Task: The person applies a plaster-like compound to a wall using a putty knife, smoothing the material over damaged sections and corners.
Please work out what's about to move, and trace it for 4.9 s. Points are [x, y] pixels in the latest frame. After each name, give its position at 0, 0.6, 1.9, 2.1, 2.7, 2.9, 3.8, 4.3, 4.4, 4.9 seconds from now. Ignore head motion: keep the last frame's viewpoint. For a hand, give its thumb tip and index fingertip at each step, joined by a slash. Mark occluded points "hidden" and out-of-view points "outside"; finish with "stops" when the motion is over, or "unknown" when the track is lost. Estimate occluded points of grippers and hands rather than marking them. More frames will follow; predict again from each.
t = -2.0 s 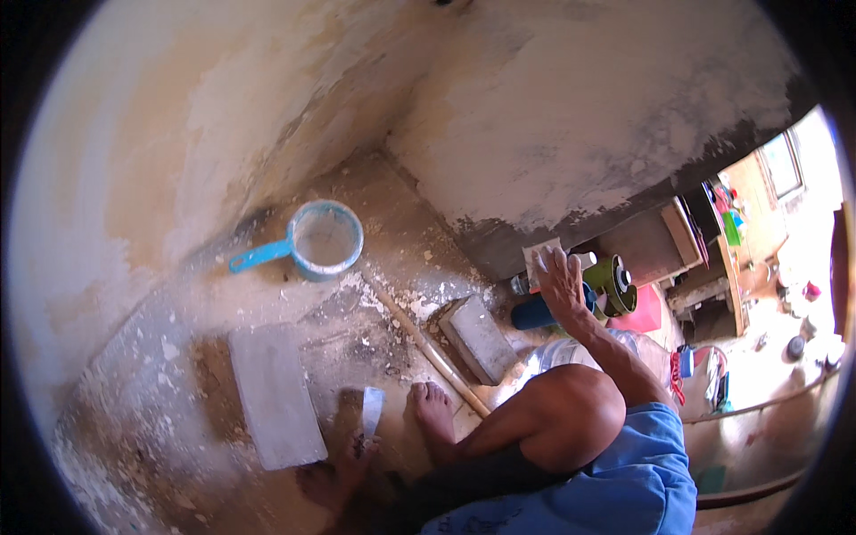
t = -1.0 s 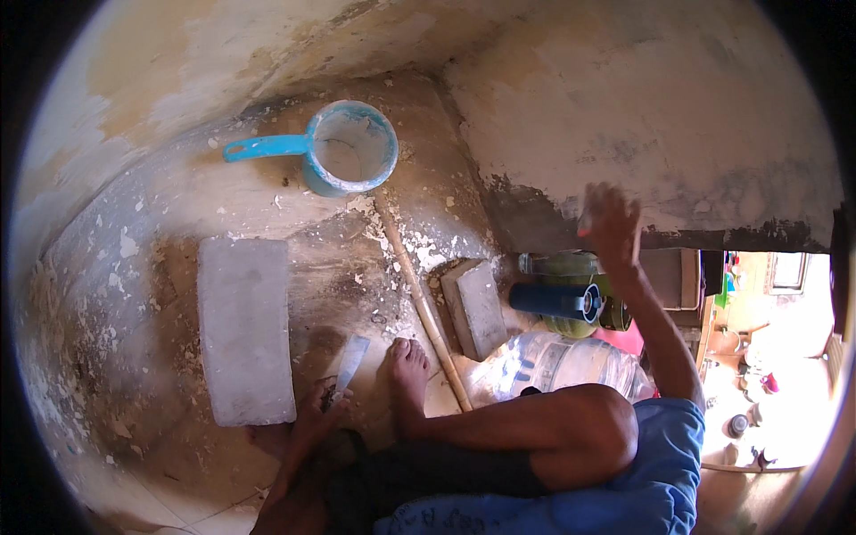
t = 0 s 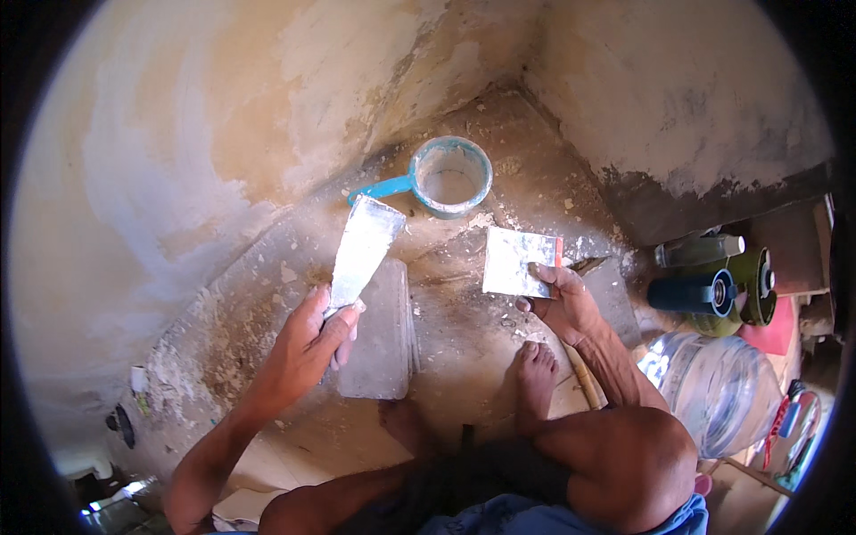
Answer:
narrow putty knife with handle: [353, 272] [427, 281] [464, 390] [449, 394] [453, 389] stops
flat metal scraper with orange edge: [520, 262] [565, 263] [809, 191] [799, 179] [778, 113] [739, 142] [761, 112] [792, 196] [795, 134] [778, 157]
left hand: [354, 310]/[361, 310] [425, 306]/[422, 313] [450, 398]/[449, 387] [446, 395]/[443, 386] [443, 406]/[436, 398] [447, 408]/[444, 404] [441, 405]/[440, 407] [445, 405]/[444, 409] [444, 407]/[441, 407] [447, 408]/[449, 403]
right hand: [541, 265]/[524, 263] [568, 280]/[562, 266] [803, 235]/[808, 177] [798, 215]/[799, 161] [784, 140]/[767, 86] [749, 182]/[732, 132] [774, 143]/[752, 96] [798, 208]/[788, 155] [794, 164]/[779, 107] [781, 186]/[764, 131]

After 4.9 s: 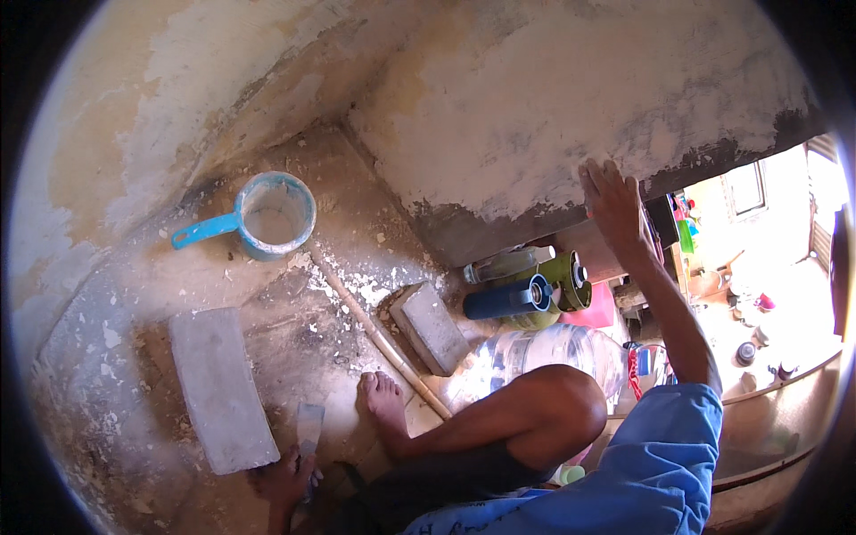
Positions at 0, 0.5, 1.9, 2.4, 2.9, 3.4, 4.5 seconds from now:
narrow putty knife with handle: [308, 437] [308, 438] [308, 436] [305, 435] [308, 436] [309, 435] [288, 399]
flat metal scraper with orange edge: [593, 181] [586, 181] [577, 179] [609, 135] [602, 117] [605, 109] [405, 271]
left hand: [314, 459]/[311, 453] [311, 458]/[305, 453] [318, 456]/[304, 448] [310, 455]/[311, 458] [312, 457]/[308, 454] [312, 455]/[313, 455] [309, 437]/[314, 434]
right hand: [593, 201]/[582, 163] [588, 200]/[576, 164] [580, 187]/[564, 157] [615, 160]/[605, 118] [607, 129]/[598, 95] [618, 128]/[602, 94] [440, 285]/[433, 284]

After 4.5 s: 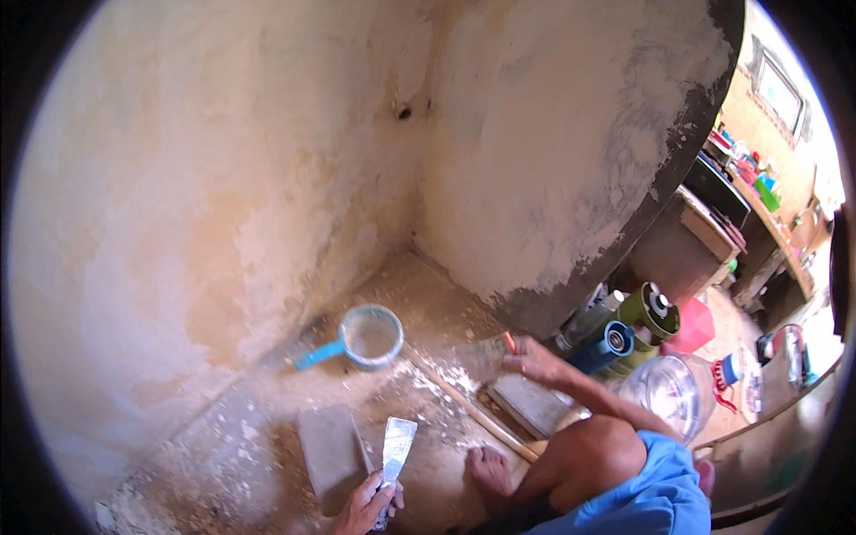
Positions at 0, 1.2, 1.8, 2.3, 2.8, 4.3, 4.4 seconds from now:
narrow putty knife with handle: [393, 463] [459, 341] [445, 392] [475, 354] [451, 362] [444, 382] [444, 378]
flat metal scraper with orange edge: [487, 357] [471, 375] [423, 342] [424, 352] [423, 358] [417, 347] [417, 349]
left hand: [407, 490]/[415, 490] [462, 392]/[466, 396] [421, 370]/[421, 360] [426, 384]/[419, 370] stops
right hand: [517, 362]/[515, 362] [463, 374]/[443, 373] [446, 379]/[444, 402] [474, 340]/[467, 357] [452, 349]/[448, 369] [453, 366]/[451, 392] [451, 368]/[449, 394]

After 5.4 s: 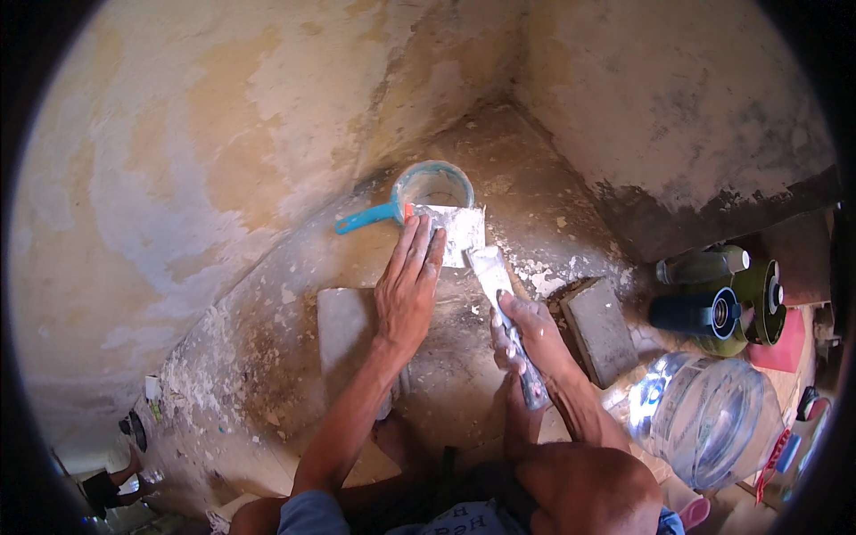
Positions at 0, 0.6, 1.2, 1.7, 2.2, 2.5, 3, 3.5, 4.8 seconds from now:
narrow putty knife with handle: [503, 305] [531, 244] [520, 260] [508, 247] [558, 200] [613, 190] [561, 225] [466, 136] outside
flat metal scraper with orange edge: [448, 234] [460, 261] [460, 269] [537, 290] [583, 253] [634, 247] [731, 240] hidden hidden
left hand: [428, 263]/[444, 230] [440, 261]/[443, 242] [443, 269]/[447, 243] [516, 298]/[521, 292] [563, 268]/[566, 265] [615, 274]/[615, 264] [577, 265]/[569, 245] [499, 183]/[457, 133] [445, 39]/[419, 1]
right hand: [509, 293]/[502, 325] [540, 259]/[530, 239] [541, 267]/[534, 236] [533, 280]/[534, 265] [607, 304]/[580, 288] [646, 280]/[633, 257] [737, 267]/[732, 239] unknown

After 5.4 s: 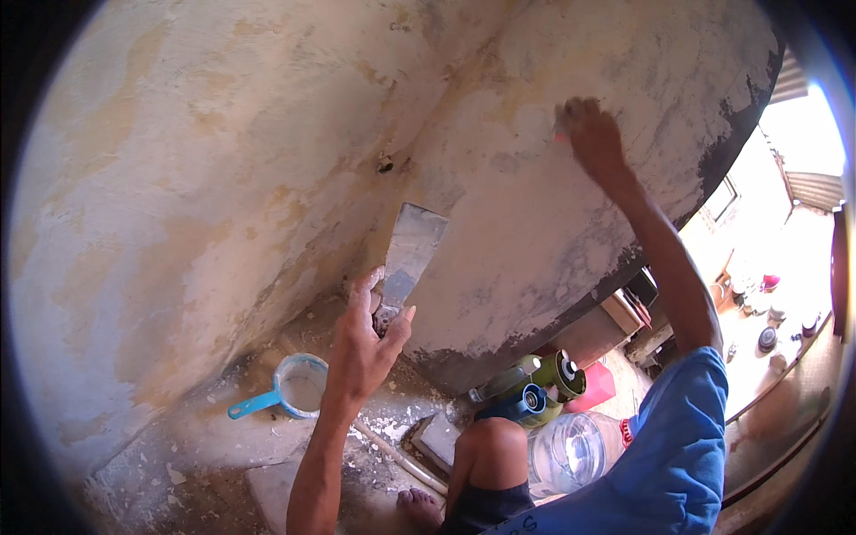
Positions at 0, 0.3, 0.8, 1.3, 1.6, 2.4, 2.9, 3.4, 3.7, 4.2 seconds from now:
narrow putty knife with handle: [401, 276] [409, 279] [407, 279] [398, 276] [401, 273] [404, 275] [396, 272] [356, 267] [258, 318] [237, 358]
flat metal scraper with orange edge: [566, 122] [540, 120] [564, 108] [546, 122] [524, 171] [612, 163] [569, 203] [492, 298] [423, 400] [473, 381]
left hand: [409, 313]/[384, 272] [416, 314]/[389, 274] [414, 316]/[387, 271] [408, 314]/[382, 271] [408, 311]/[383, 269] [409, 311]/[385, 268] [406, 312]/[381, 271] [365, 299]/[347, 282] [267, 341]/[256, 340] [249, 372]/[243, 376]
right hand: [580, 128]/[565, 110] [553, 129]/[541, 107] [565, 127]/[564, 103] [553, 136]/[549, 114] [538, 183]/[529, 165] [626, 167]/[615, 138] [588, 195]/[577, 168] [531, 273]/[516, 259] [439, 408]/[443, 401] [495, 383]/[496, 389]

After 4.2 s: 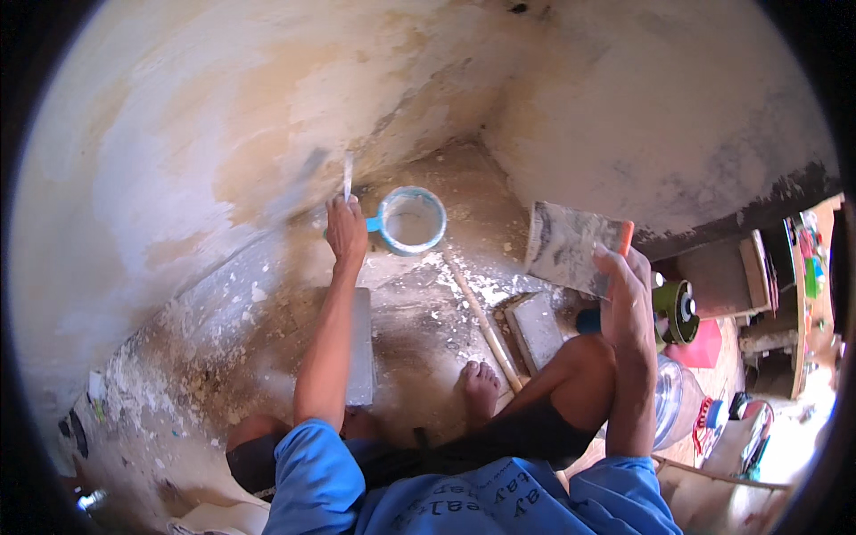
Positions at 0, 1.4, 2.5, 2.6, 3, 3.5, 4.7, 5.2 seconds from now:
blue plastic scoop with handle: [409, 221] [409, 221] [424, 271] [424, 281] [429, 273] [434, 274] [444, 300] [433, 287]
narrow putty knife with handle: [348, 186] [469, 337] [475, 280] [471, 295] [484, 292] [464, 267] [461, 301] [433, 318]
flat metal scraper with orange edge: [576, 249] [466, 270] [380, 190] [401, 191] [440, 181] [457, 186] [498, 222] [436, 207]
left hand: [357, 200]/[351, 204] [467, 300]/[468, 297] [387, 208]/[384, 206] [405, 209]/[402, 212] [433, 200]/[432, 206] [445, 201]/[443, 207] [471, 232]/[465, 232] [426, 221]/[424, 225]
right hand: [599, 260]/[599, 270] [473, 303]/[467, 286] [452, 286]/[454, 291] [458, 304]/[456, 308] [507, 312]/[509, 304] [492, 265]/[487, 255] [462, 314]/[471, 314] [444, 319]/[448, 331]

